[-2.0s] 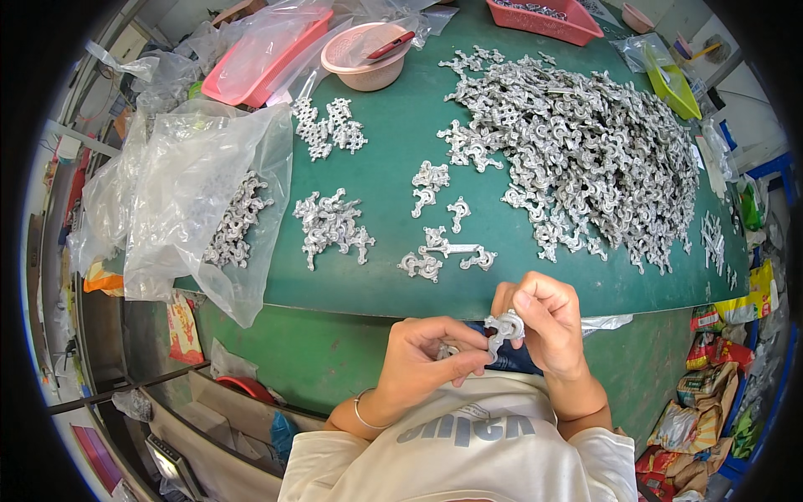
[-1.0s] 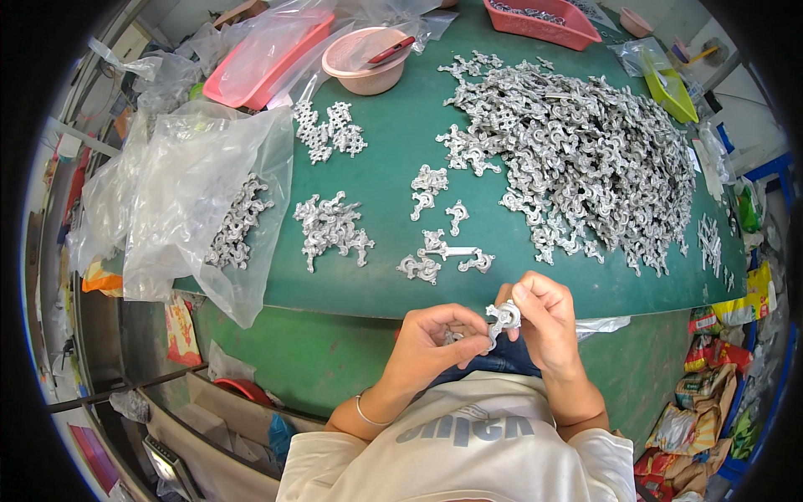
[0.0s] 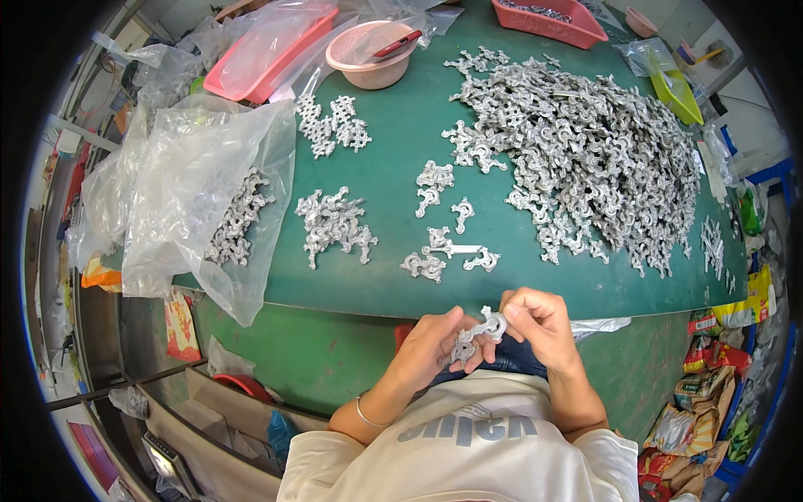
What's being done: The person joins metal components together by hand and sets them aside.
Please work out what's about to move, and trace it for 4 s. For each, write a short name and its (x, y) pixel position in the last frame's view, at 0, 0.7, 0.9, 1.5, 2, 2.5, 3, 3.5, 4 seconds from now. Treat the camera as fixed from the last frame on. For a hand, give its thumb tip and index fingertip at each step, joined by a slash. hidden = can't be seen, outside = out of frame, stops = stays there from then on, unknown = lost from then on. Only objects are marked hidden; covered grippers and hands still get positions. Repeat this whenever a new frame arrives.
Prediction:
silver metal cross pendant: (486, 328) (457, 309) (458, 302) (490, 331) (513, 349) (520, 357) (521, 340) (541, 341) (575, 330)
silver metal cross pendant: (482, 260) (497, 271) (503, 297) (541, 337) (567, 354) (571, 360) (589, 338) (579, 339) (589, 340)
silver metal cross pendant: (459, 353) (454, 342) hidden hidden hidden hidden (515, 381) (517, 381) (530, 336)
left hand: (460, 308)/(495, 330) (468, 319)/(474, 295) (474, 317)/(474, 290) (505, 348)/(507, 320) (527, 367)/(529, 341) (536, 379)/(536, 353) (522, 358)/(530, 314) (542, 362)/(546, 303) (532, 341)/(528, 266)
right hand: (509, 307)/(507, 323) (500, 286)/(504, 261) (505, 310)/(506, 279) (532, 349)/(532, 315) (557, 360)/(552, 327) (568, 358)/(553, 335) (592, 326)/(569, 309) (550, 334)/(540, 315) (561, 326)/(554, 312)

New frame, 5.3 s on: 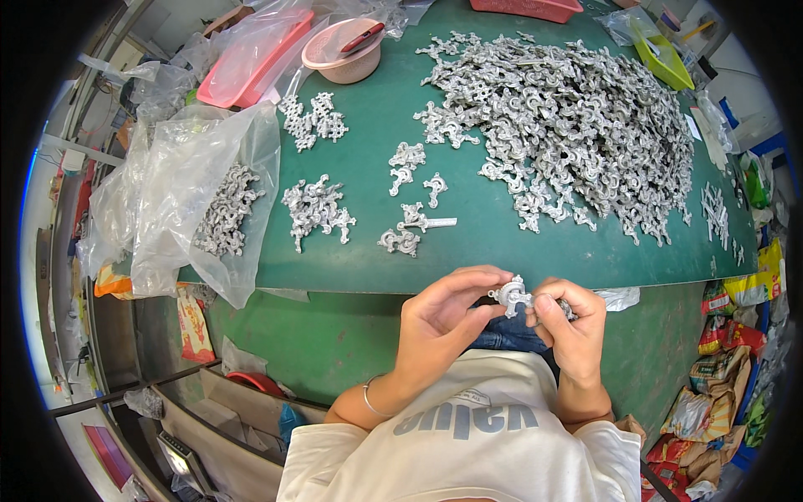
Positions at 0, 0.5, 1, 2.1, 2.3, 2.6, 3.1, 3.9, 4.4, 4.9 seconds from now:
silver metal cross pendant: (512, 296) (511, 306) (514, 308) (527, 270) (528, 268) (532, 287) (527, 276) (658, 247) (694, 237) (593, 253)
flat metal strip: (442, 222) (442, 222) (442, 222) (450, 220) (474, 208) (474, 210) (474, 210) (579, 242) hidden hidden
small cluster of silver metal pendants: (404, 233) (404, 233) (404, 233) (418, 230) (445, 218) (447, 216) (445, 217) (438, 218) stops
left hand: (492, 310)/(499, 282) (491, 314)/(496, 293) (489, 312)/(501, 290) (431, 256)/(423, 226) (448, 244)/(441, 215) (439, 225)/(439, 208) (431, 215)/(434, 210) (542, 255)/(551, 229) (510, 246)/(519, 228) (553, 271)/(559, 234)
right hand: (537, 298)/(528, 310) (532, 313)/(530, 321) (527, 322)/(527, 326) (539, 254)/(531, 250) (539, 254)/(527, 247) (539, 256)/(534, 267) (535, 246)/(520, 245) (617, 255)/(608, 250) (706, 224)/(700, 221) (611, 249)/(593, 226)

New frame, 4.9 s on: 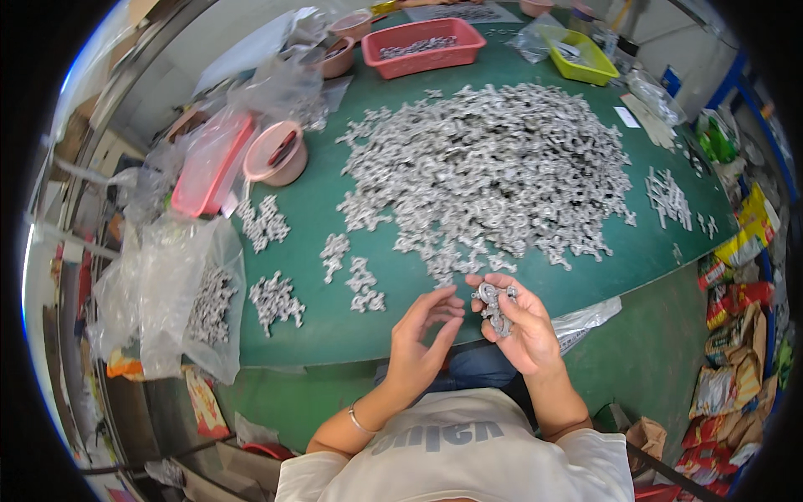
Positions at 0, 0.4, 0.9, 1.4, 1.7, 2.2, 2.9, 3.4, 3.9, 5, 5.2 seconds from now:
silver metal cross pendant: (491, 301) (453, 335) (421, 367) (421, 367) (425, 369) (420, 373) (415, 366) (415, 370) (415, 373) (414, 382) (413, 382)
left hand: (456, 325)/(453, 292) (432, 343)/(430, 327) (398, 370)/(400, 355) (393, 373)/(400, 356) (391, 371)/(403, 356) (388, 373)/(401, 358) (398, 376)/(401, 352) (395, 380)/(397, 355) (396, 379)/(399, 355) (389, 362)/(405, 354) (389, 361)/(403, 354)
right hand: (506, 294)/(488, 276) (457, 341)/(448, 305) (426, 371)/(419, 342) (441, 380)/(438, 356) (443, 385)/(445, 365) (435, 391)/(440, 373) (437, 380)/(431, 376) (438, 383)/(426, 385) (438, 385)/(432, 378) (426, 406)/(439, 386) (421, 412)/(438, 390)

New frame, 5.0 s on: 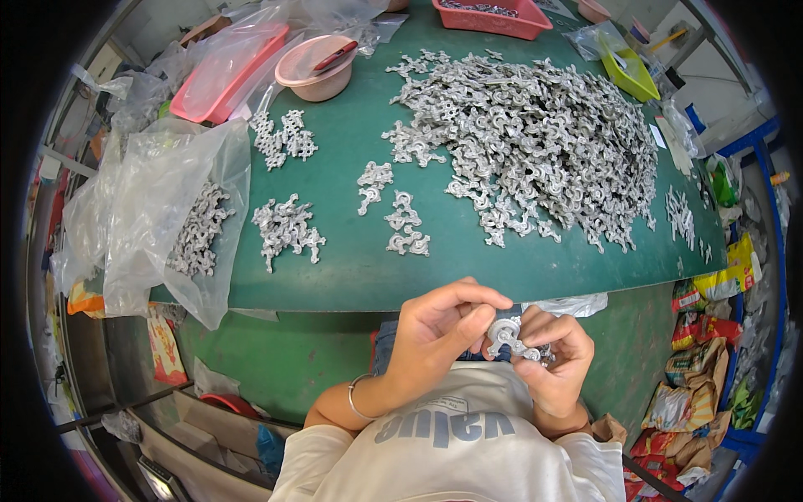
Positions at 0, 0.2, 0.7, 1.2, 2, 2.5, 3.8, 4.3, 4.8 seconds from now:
silver metal cross pendant: (507, 338) (506, 338) (505, 339) (505, 335) (524, 331) (525, 331) (524, 331) (521, 333) (517, 340)
left hand: (486, 311)/(505, 303) (489, 311)/(504, 303) (490, 309)/(509, 299) (490, 306)/(507, 299) (503, 334)/(518, 306) (505, 335)/(519, 310) (500, 323)/(519, 309) (500, 319)/(519, 308) (508, 309)/(524, 312)
right hand: (510, 366)/(530, 344) (502, 374)/(528, 348) (498, 371)/(527, 352) (499, 368)/(529, 349) (523, 363)/(548, 343) (526, 362)/(549, 341) (524, 362)/(550, 341) (513, 367)/(544, 346) (492, 379)/(525, 356)

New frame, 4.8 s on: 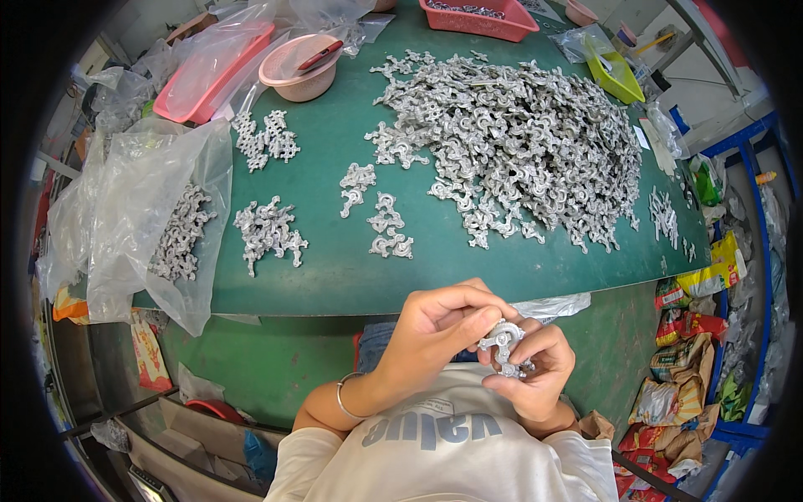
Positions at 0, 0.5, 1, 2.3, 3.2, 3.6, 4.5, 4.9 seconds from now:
silver metal cross pendant: hidden hidden hidden hidden hidden (519, 307) (516, 328) (518, 311)
silver metal cross pendant: (504, 343) (505, 341) (506, 328) (502, 306) (491, 291) (444, 315) hidden hidden
left hand: (495, 312)/(512, 314) (493, 311)/(510, 313) (485, 304)/(509, 307) (491, 309)/(512, 285) (468, 283)/(496, 260) (480, 305)/(484, 290) (479, 332)/(495, 305) (486, 325)/(496, 300)
right hand: (480, 382)/(513, 358) (480, 377)/(513, 357) (490, 358)/(524, 344) (500, 333)/(511, 331) (553, 290)/(539, 285) (533, 304)/(518, 255) (530, 330)/(507, 266) (552, 311)/(513, 257)

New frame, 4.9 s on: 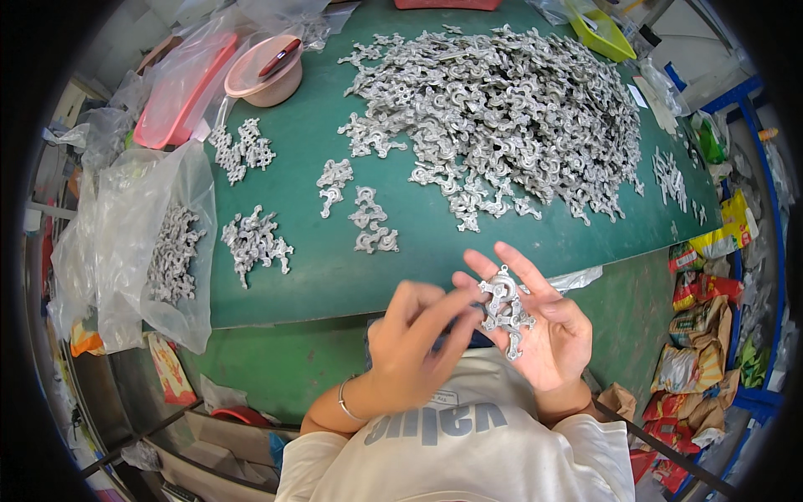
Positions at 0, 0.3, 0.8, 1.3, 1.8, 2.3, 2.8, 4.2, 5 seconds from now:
silver metal cross pendant: (504, 305) (509, 314) (505, 302) (511, 315) (483, 293) (479, 286) (479, 288) hidden hidden
silver metal cross pendant: hidden hidden hidden hidden (518, 295) (519, 305) hidden (482, 328) hidden
silver metal cross pendant: hidden hidden (426, 331) (432, 345) (411, 337) (413, 337) (412, 336) (428, 303) hidden
left hand: (472, 321)/(477, 295) (506, 359)/(502, 331) (470, 313)/(479, 319) (474, 332)/(481, 336) (449, 317)/(459, 317) (452, 314)/(459, 313) (446, 311)/(458, 310) (437, 296)/(438, 256) (443, 312)/(444, 295)
right hand: (542, 303)/(496, 244) (554, 306)/(513, 235) (548, 294)/(519, 258) (541, 305)/(517, 293) (551, 307)/(524, 247) (528, 334)/(525, 251) unknown

